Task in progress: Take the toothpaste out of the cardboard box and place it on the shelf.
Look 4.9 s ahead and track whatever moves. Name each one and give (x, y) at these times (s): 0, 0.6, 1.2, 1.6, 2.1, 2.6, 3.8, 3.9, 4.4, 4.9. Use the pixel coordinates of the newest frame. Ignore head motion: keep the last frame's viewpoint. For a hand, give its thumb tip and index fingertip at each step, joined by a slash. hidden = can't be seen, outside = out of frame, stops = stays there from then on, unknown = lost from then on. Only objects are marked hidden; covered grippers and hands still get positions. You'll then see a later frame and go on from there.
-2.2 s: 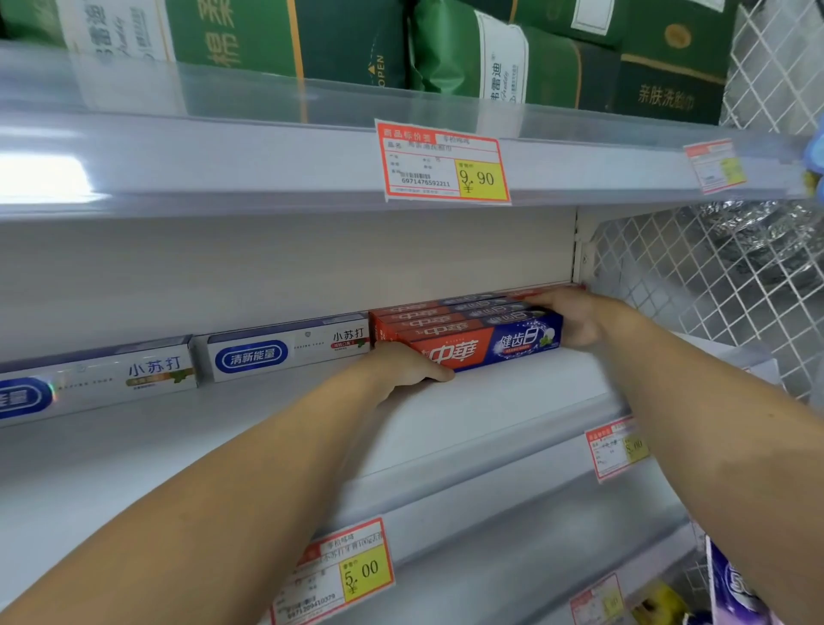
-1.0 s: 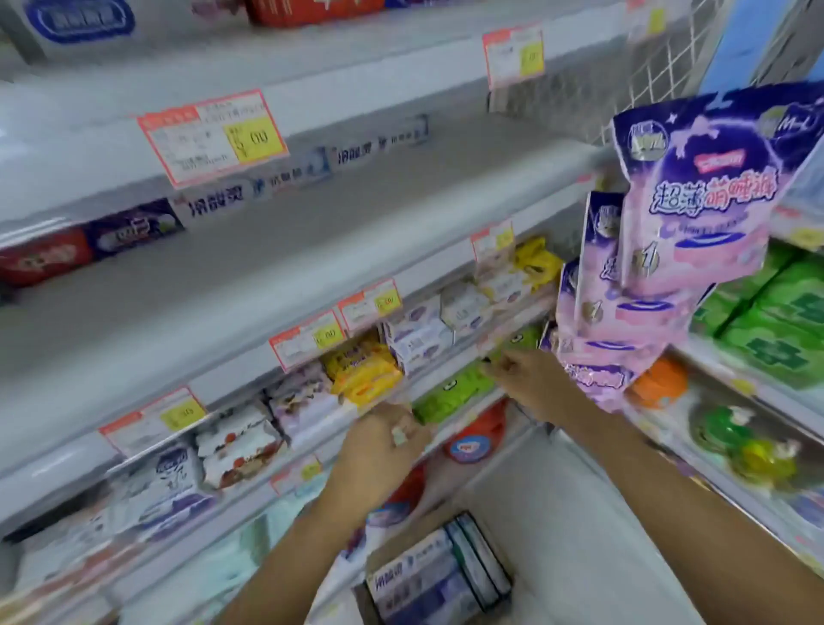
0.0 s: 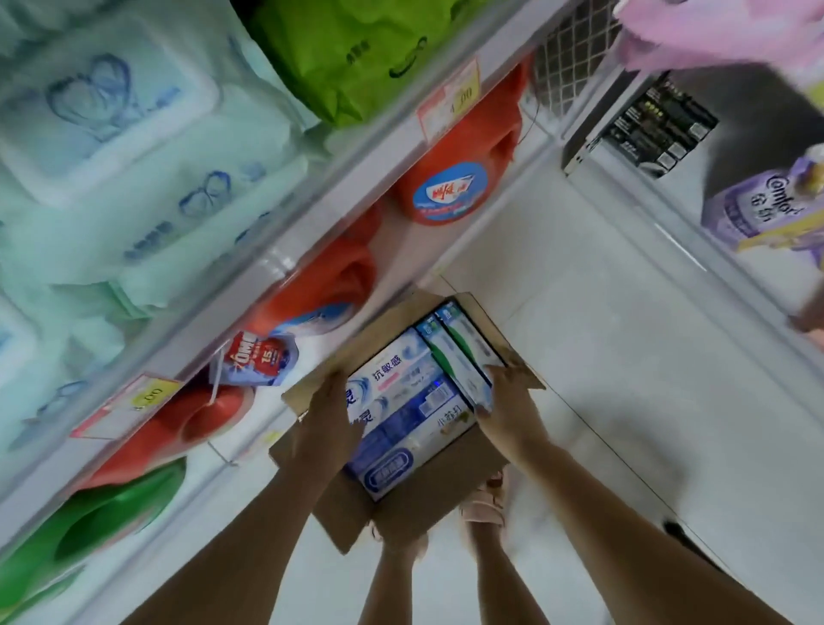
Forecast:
white and light blue Lengsuanling toothpaste box: (384, 371) (372, 394) (281, 391) (285, 396) (294, 405) (283, 414) hidden hidden hidden hidden
white and light blue Lengsuanling toothpaste box: hidden hidden (356, 393) (356, 393) (357, 393) (374, 391) hidden hidden hidden hidden
left hand: (364, 420)/(341, 373) (361, 443)/(336, 411) (288, 448)/(253, 419) (292, 451)/(265, 423) (291, 436)/(272, 439) (275, 429)/(262, 451) unknown
right hand: (475, 406)/(483, 370) (437, 413)/(430, 380) (414, 384)/(391, 357) (400, 365)/(387, 334) (412, 363)/(388, 344) (389, 409)/(387, 370) unknown

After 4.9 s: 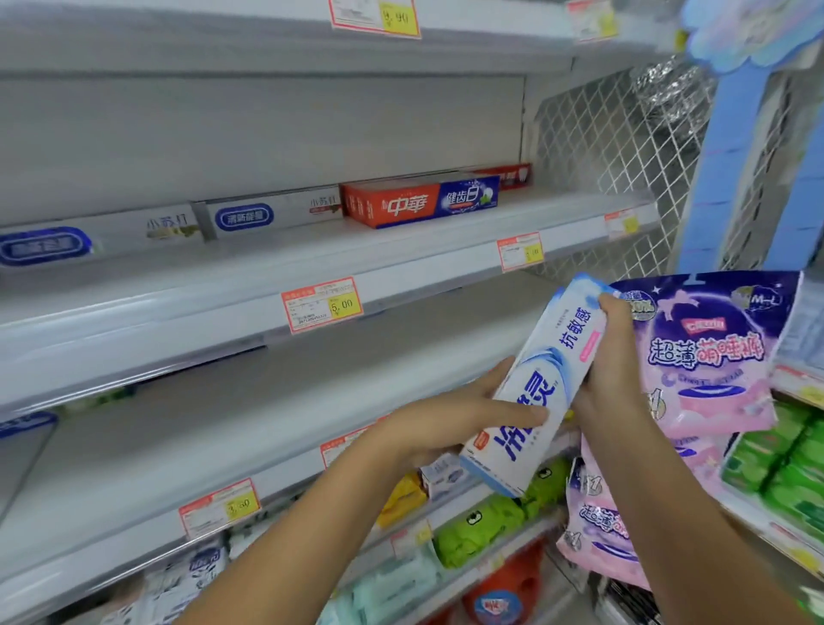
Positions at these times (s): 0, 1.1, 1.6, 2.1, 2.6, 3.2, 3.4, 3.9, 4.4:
white and light blue Lengsuanling toothpaste box: (541, 384) (364, 353) (346, 334) (341, 335) stops
white and light blue Lengsuanling toothpaste box: hidden (365, 339) (347, 325) (339, 324) (340, 326) hidden hidden hidden hidden
left hand: (546, 419)/(550, 368) (354, 373)/(352, 322) (318, 354)/(316, 318) (305, 352)/(286, 323) (295, 372)/(282, 323) (438, 620)/outside outside outside outside
right hand: (590, 299)/(568, 304) (443, 358)/(445, 355) (444, 359)/(447, 354) (445, 360)/(446, 359) (443, 360)/(442, 354) (493, 624)/outside outside outside outside

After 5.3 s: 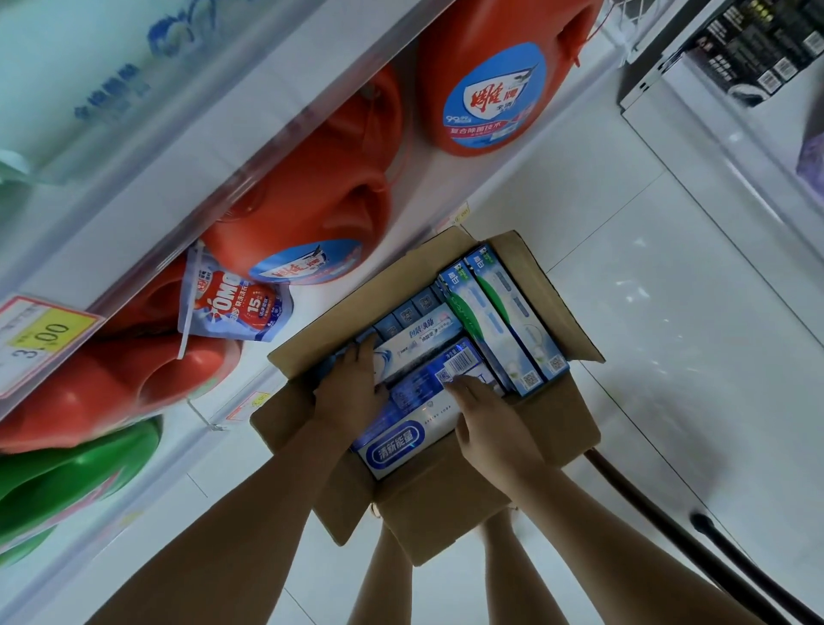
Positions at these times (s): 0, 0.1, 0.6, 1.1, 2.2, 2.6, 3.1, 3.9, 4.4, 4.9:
white and light blue Lengsuanling toothpaste box: (407, 345) (408, 347) (334, 360) (336, 369) hidden hidden hidden hidden hidden hidden
left hand: (388, 383)/(370, 333) (392, 378)/(371, 347) (313, 407)/(291, 359) (324, 414)/(303, 372) unknown
right hand: (457, 413)/(442, 375) (456, 407)/(439, 376) (432, 415)/(429, 366) (455, 434)/(456, 386) unknown

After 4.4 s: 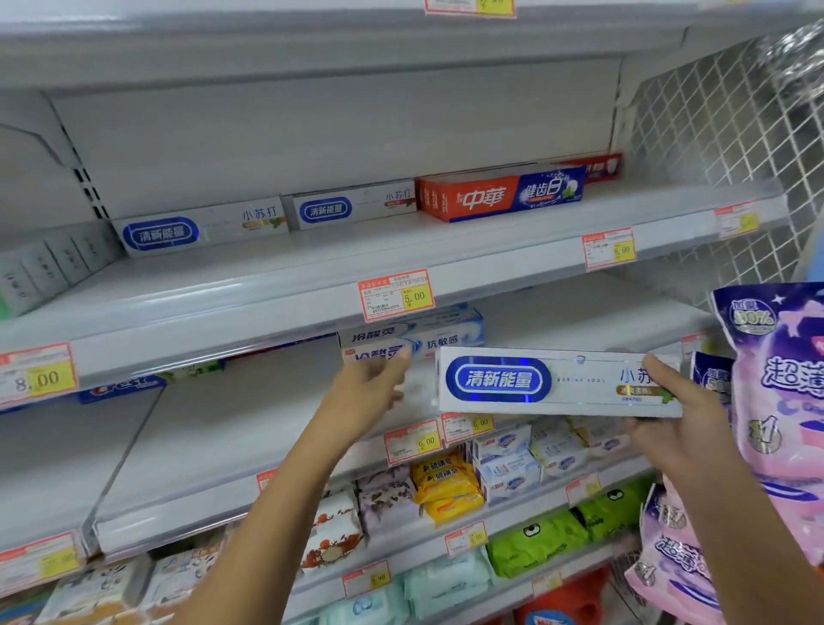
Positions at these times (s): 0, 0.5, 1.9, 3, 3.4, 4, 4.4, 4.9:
white baking soda toothpaste box with blue oval logo: (560, 383) (438, 203) (207, 230) (205, 229) (194, 227) hidden hidden hidden
left hand: (410, 348)/(408, 369) (351, 232)/(324, 191) (184, 231)/(198, 210) (186, 228)/(196, 219) (233, 222)/(233, 192) (464, 592)/(438, 608) outside outside
right hand: (642, 358)/(622, 355) (531, 155)/(532, 177) (359, 241)/(375, 235) (362, 241)/(375, 237) (373, 174)/(375, 175) (511, 540)/(540, 578) outside outside

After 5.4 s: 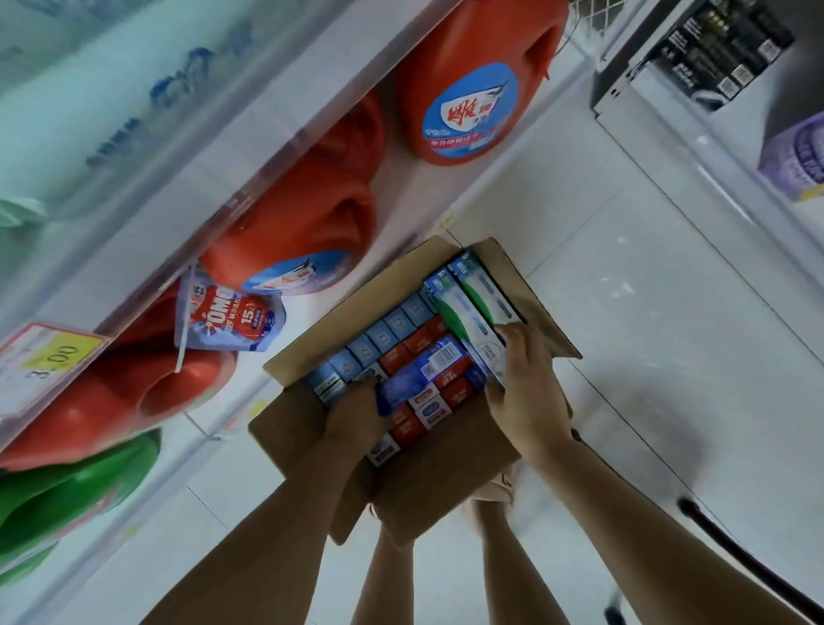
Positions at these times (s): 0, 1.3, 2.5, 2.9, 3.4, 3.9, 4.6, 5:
shiny dark blue and white toothpaste box: (412, 379) (400, 378) (407, 403) stops
pair of green and blue Darlie toothpaste boxes: (474, 316) (488, 349) hidden hidden hidden hidden hidden hidden
right hand: (484, 377)/(498, 330) (531, 374)/(469, 367) unknown

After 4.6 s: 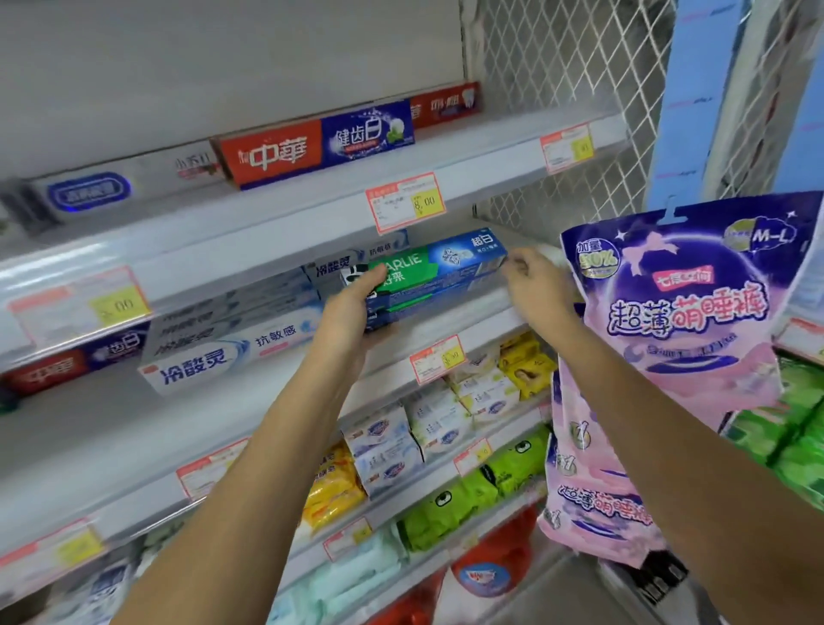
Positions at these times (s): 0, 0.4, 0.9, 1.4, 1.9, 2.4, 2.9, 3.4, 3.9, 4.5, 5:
pair of green and blue Darlie toothpaste boxes: (429, 274) (472, 248) (478, 232) (465, 225) (458, 225) (461, 224) (466, 226) hidden hidden hidden hidden
left hand: (386, 271)/(393, 277) (469, 252)/(438, 242) (457, 243)/(449, 218) (447, 235)/(435, 216) (432, 238)/(431, 208) (429, 244)/(426, 215) (454, 310)/(456, 301) outside outside outside outside
right hand: (506, 259)/(501, 255) (512, 276)/(508, 291) (513, 273)/(508, 288) (513, 274)/(508, 289) (514, 273)/(508, 288) (513, 275)/(508, 289) (499, 300)/(503, 291) outside outside outside outside

